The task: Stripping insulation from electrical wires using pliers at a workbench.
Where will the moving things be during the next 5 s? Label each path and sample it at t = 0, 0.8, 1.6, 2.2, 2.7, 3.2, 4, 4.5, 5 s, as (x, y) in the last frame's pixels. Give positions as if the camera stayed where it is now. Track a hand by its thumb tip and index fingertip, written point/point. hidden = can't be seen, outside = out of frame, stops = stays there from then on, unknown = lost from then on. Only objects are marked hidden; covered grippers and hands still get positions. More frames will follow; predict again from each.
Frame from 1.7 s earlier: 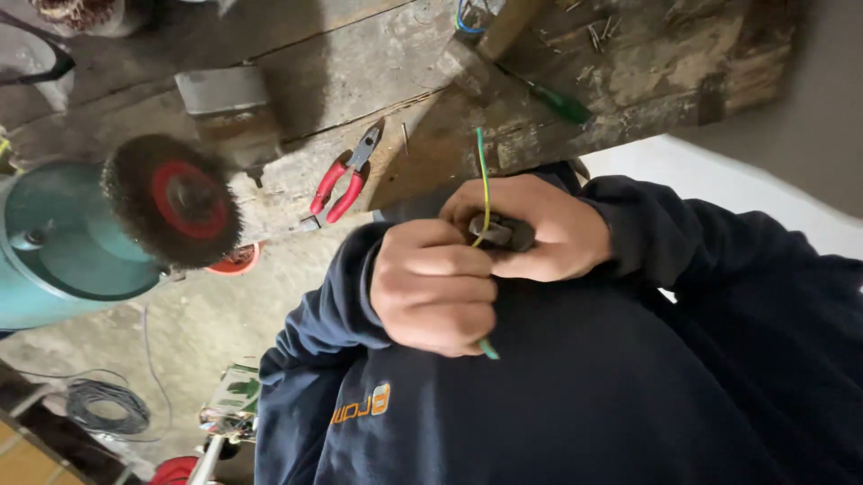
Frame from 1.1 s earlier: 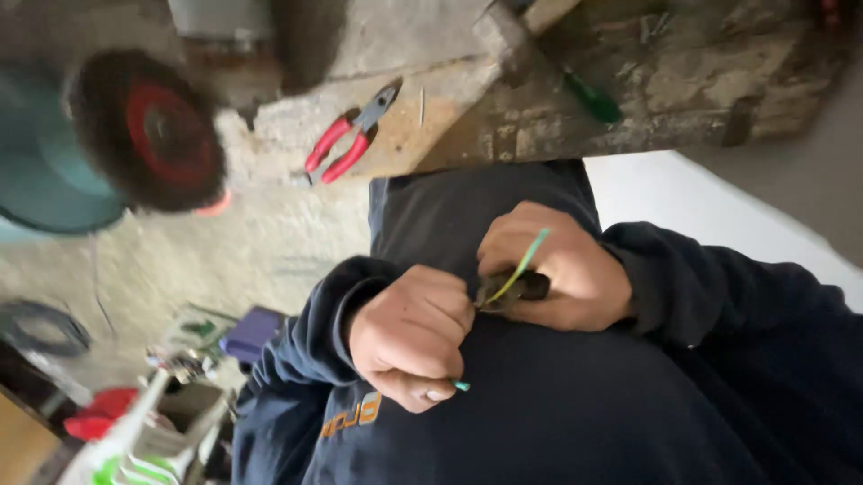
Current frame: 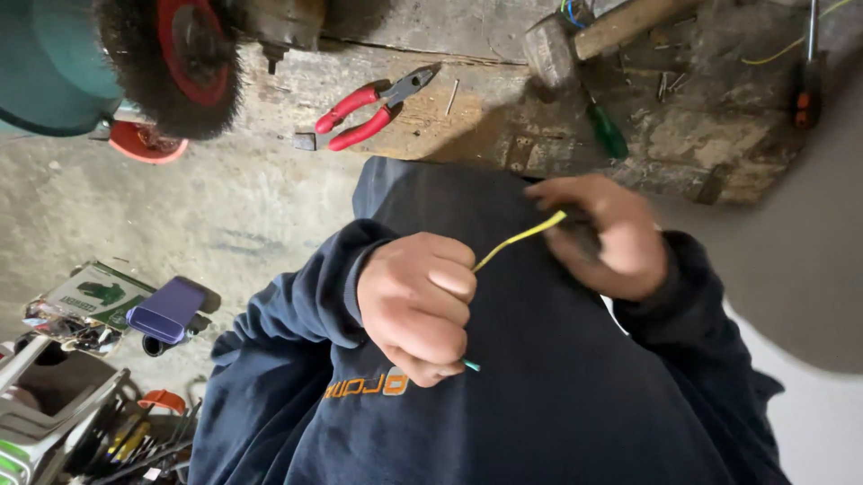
yellow-green electrical wire: (480, 264) (497, 275) (507, 269) (528, 287) (516, 282) (507, 277) (498, 279) (486, 268) (470, 232)
red and black cutting pliers: (580, 229) (509, 247) (520, 249) (539, 262) (538, 256) (542, 247) (547, 243) (542, 241) (527, 216)
left hand: (459, 367)/(426, 335) (489, 371)/(445, 339) (499, 369)/(451, 334) (506, 339)/(474, 332) (498, 321)/(457, 314) (481, 317)/(448, 315) (453, 332)/(430, 328) (438, 319)/(415, 312) (385, 298)/(390, 286)
right hand: (556, 236)/(547, 200) (504, 266)/(476, 211) (508, 262)/(505, 228) (506, 265)/(525, 244) (504, 257)/(525, 237) (508, 252)/(528, 230) (514, 249)/(531, 225) (517, 252)/(524, 213) (513, 235)/(493, 171)

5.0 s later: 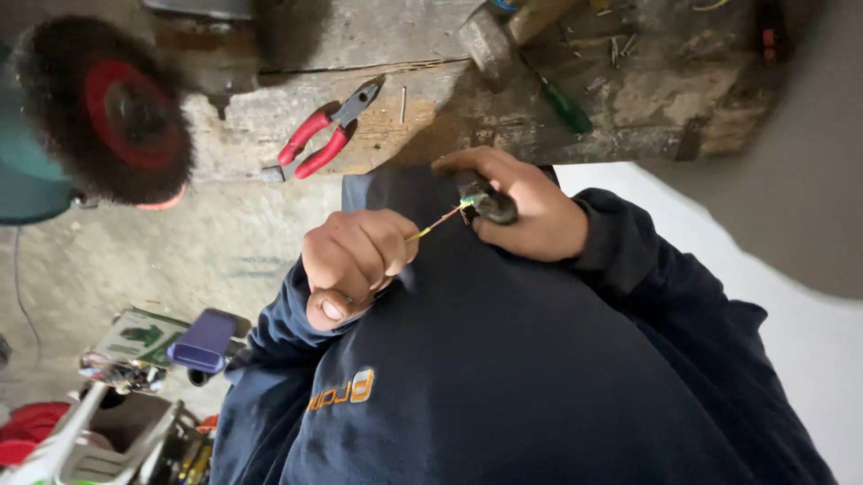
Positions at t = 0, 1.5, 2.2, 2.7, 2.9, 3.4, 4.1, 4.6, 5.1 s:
yellow-green electrical wire: (426, 230) (441, 289) (358, 270) (368, 245) (366, 245) (355, 232) (368, 225) (393, 219) (372, 174)
red and black cutting pliers: (488, 202) (498, 254) (578, 222) (488, 166) (485, 162) (546, 154) (457, 130) stops
bent scrap of yellow-green insulation: hidden hidden (614, 242) (461, 163) (456, 162) (439, 161) (409, 158) stops
left hand: (337, 313)/(353, 298) (389, 367)/(371, 356) (263, 349)/(286, 337) (267, 316)/(303, 310) (263, 303)/(300, 300) (226, 277)/(281, 285) (282, 243)/(327, 258) (333, 217)/(372, 210) (299, 133)/(327, 116)
right hand: (479, 224)/(444, 165) (481, 260)/(492, 235) (534, 225)/(550, 202) (486, 182)/(483, 132) (492, 188)/(477, 119) (524, 168)/(533, 132) (452, 171)/(455, 129) (420, 236)/(421, 227) (430, 228)/(439, 222)

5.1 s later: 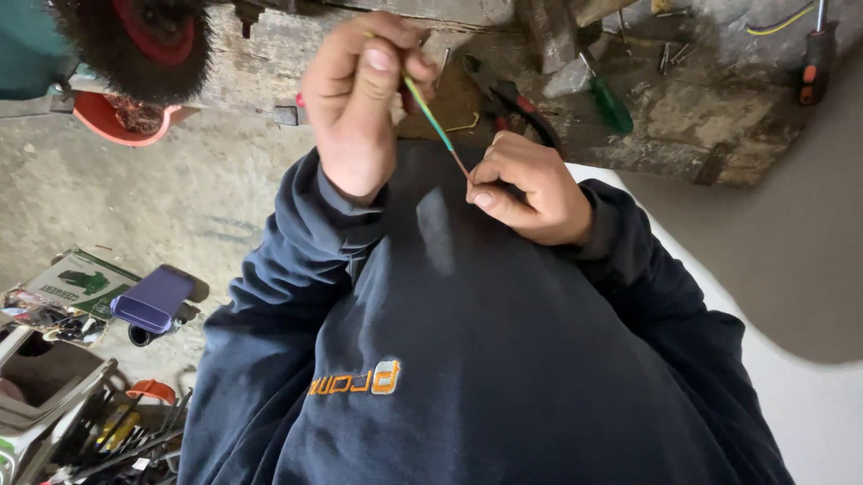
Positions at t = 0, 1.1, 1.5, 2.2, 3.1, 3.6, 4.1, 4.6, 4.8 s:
yellow-green electrical wire: (434, 121) (442, 99) (355, 117) (362, 122) (417, 122) (422, 121) (432, 114) (395, 129) (416, 116)
red-handled combination pliers: (367, 73) (367, 73) (369, 65) (493, 41) (464, 139) (453, 141) (455, 140) (440, 145) (463, 136)
left hand: (381, 51)/(407, 44) (426, 68)/(459, 74) (362, 119)/(377, 126) (360, 130)/(377, 91) (405, 135)/(415, 87) (404, 138)/(419, 105) (400, 134)/(421, 106) (469, 179)/(455, 86) (443, 171)/(417, 65)
right hand: (474, 195)/(482, 191) (461, 171)/(467, 164) (402, 110)/(388, 67) (497, 76)/(535, 19) (472, 149)/(460, 111) (458, 148)/(445, 106) (455, 152)/(447, 114) (433, 152)/(448, 64) (444, 138)/(456, 54)

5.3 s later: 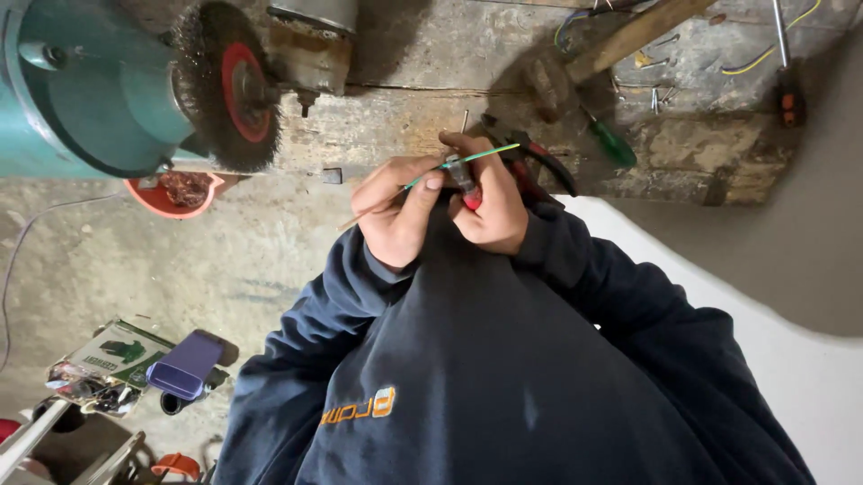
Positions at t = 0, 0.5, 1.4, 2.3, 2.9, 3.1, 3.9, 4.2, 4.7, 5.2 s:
yellow-green electrical wire: (429, 174) (428, 175) (378, 170) (400, 154) (424, 152) (424, 148) (431, 228) (421, 305) (417, 309) (417, 301)
red and black cutting pliers: (529, 155) (529, 155) (529, 155) (558, 168) (504, 152) (491, 145) (496, 203) (473, 243) stops
red-handled combination pliers: (468, 189) (467, 191) (435, 184) (416, 224) (430, 226) (431, 222) (435, 231) (437, 254) (440, 255) (445, 253)
left hand: (435, 175)/(436, 163) (436, 174)/(430, 166) (460, 202)/(439, 144) (445, 247)/(447, 225) (452, 252)/(456, 240) (457, 248)/(460, 236) (458, 236)/(448, 200) (468, 240)/(444, 207) (477, 243)/(451, 206) (478, 246)/(456, 213)
right hand: (459, 195)/(446, 137) (463, 196)/(459, 128) (421, 208)/(421, 171) (544, 203)/(547, 165) (490, 155)/(504, 104) (474, 152)/(490, 99) (479, 196)/(492, 153) (444, 242)/(459, 185) (445, 198)/(456, 177) (453, 206)/(469, 184)

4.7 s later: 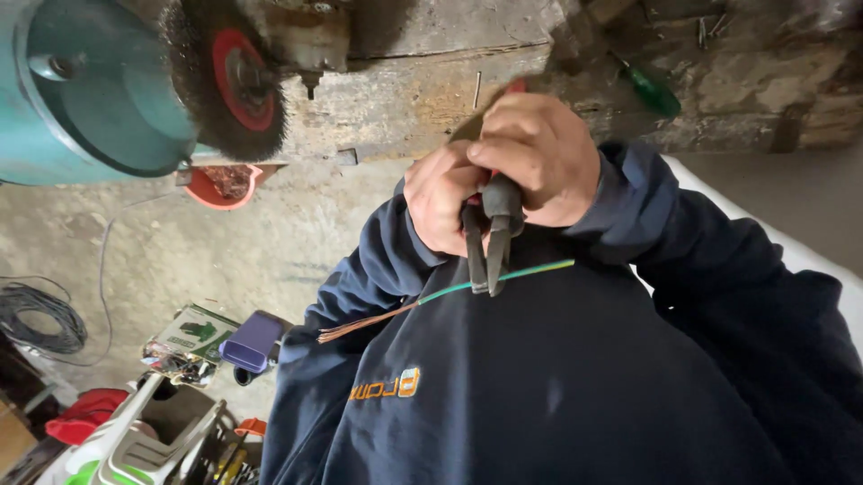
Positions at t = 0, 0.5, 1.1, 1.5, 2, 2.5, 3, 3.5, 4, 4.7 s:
yellow-green electrical wire: (452, 288) (451, 280) (450, 114) (449, 108) (444, 117) (488, 186) (466, 194) (460, 266) (463, 275) (482, 302)
red and black cutting pliers: (502, 209) (512, 208) (517, 70) (521, 70) (511, 94) (491, 179) (510, 178) (512, 228) (517, 243) (541, 264)
red-handled combination pliers: (472, 229) (477, 226) (458, 204) (456, 201) (454, 208) (470, 241) (449, 232) (449, 235) (457, 235) (465, 260)
left hand: (512, 211)/(479, 174) (513, 216)/(485, 182) (493, 239)/(489, 214) (490, 237)/(493, 212) (484, 245)/(486, 220) (478, 306)/(489, 271) (471, 252)/(469, 220) (469, 220)/(441, 193) (472, 216)/(449, 195) (479, 236)/(461, 218)
right hand: (473, 167)/(480, 142) (482, 174)/(496, 148) (524, 42)/outside (514, 48)/(538, 9) (499, 84)/(533, 34) (470, 179)/(482, 146) (526, 201)/(495, 143) (531, 241)/(478, 180) (532, 255)/(488, 188) (520, 279)/(521, 256)

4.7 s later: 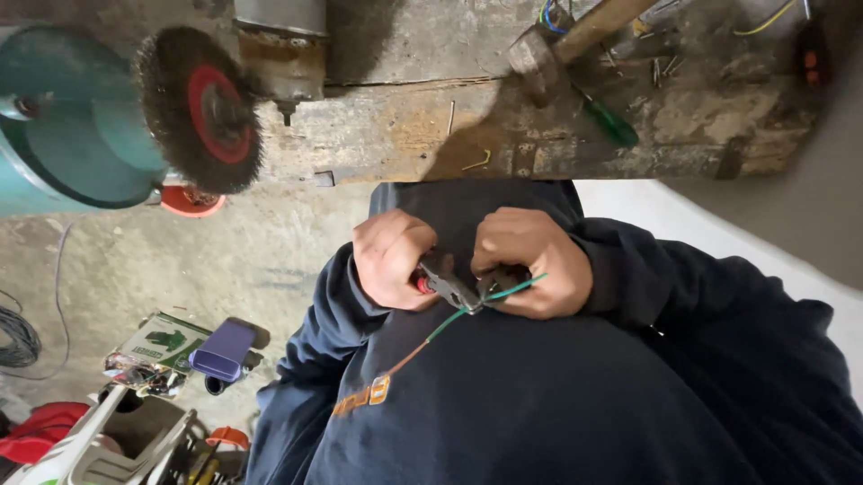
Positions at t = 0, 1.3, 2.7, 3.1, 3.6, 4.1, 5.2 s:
yellow-green electrical wire: (452, 318) (471, 293) (375, 230) (356, 185) (376, 112) (405, 124) (472, 153)
red and black cutting pliers: (502, 282) (541, 259) (481, 134) (481, 178) (485, 191) (547, 181) hidden
red-handled combination pliers: (436, 278) (444, 265) (390, 261) (374, 220) (418, 170) (423, 175) (447, 198)
left hand: (450, 254)/(431, 237) (456, 264)/(439, 233) (407, 270)/(395, 247) (410, 233)/(399, 204) (454, 186)/(448, 160) (447, 200)/(451, 174) (450, 221)/(461, 178)
right hand: (487, 295)/(488, 274) (508, 277)/(524, 263) (501, 160)/(486, 100) (500, 194)/(480, 136) (497, 212)/(483, 143) (563, 214)/(567, 148) (496, 168)/(502, 157)

